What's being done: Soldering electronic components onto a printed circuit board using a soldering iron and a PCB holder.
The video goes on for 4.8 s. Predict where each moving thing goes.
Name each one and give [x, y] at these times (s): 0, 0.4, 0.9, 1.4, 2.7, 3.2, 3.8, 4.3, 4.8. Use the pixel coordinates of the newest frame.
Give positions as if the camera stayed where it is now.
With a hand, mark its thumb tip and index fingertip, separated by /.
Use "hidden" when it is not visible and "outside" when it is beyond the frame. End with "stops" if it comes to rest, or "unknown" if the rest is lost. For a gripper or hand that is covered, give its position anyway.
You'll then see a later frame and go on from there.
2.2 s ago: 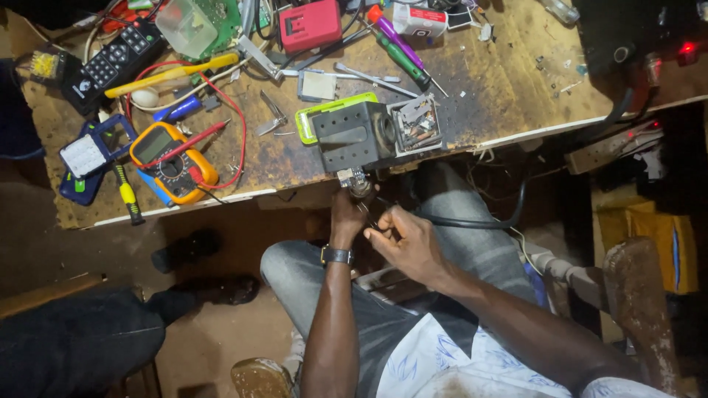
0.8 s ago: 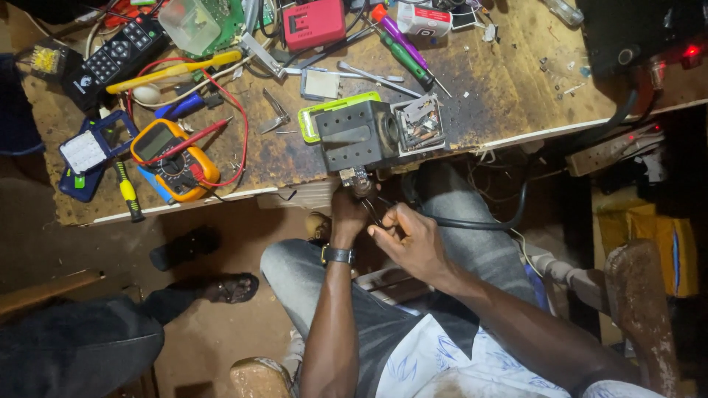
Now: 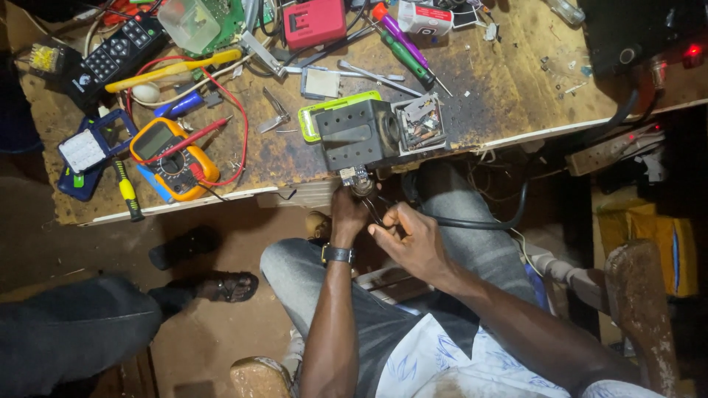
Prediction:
right hand: [374, 228]/[389, 229] [379, 223]/[392, 224] [372, 213]/[388, 213] stops

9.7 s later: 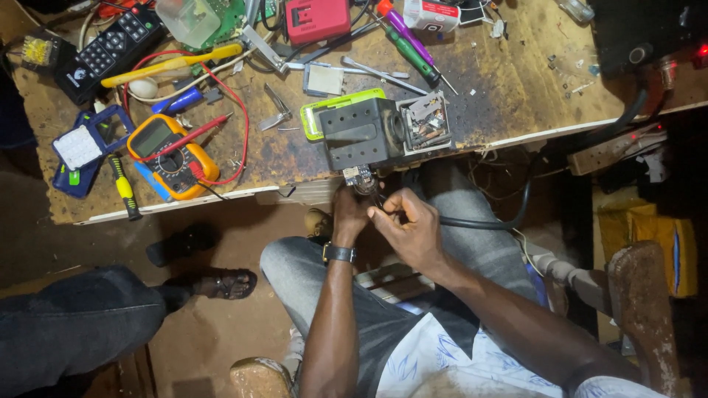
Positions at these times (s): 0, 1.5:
hot air gun with black hose: [364, 189] [348, 258]
left hand: [373, 192]/[375, 180] [393, 250]/[383, 233]
right hand: [373, 209]/[388, 212] outside

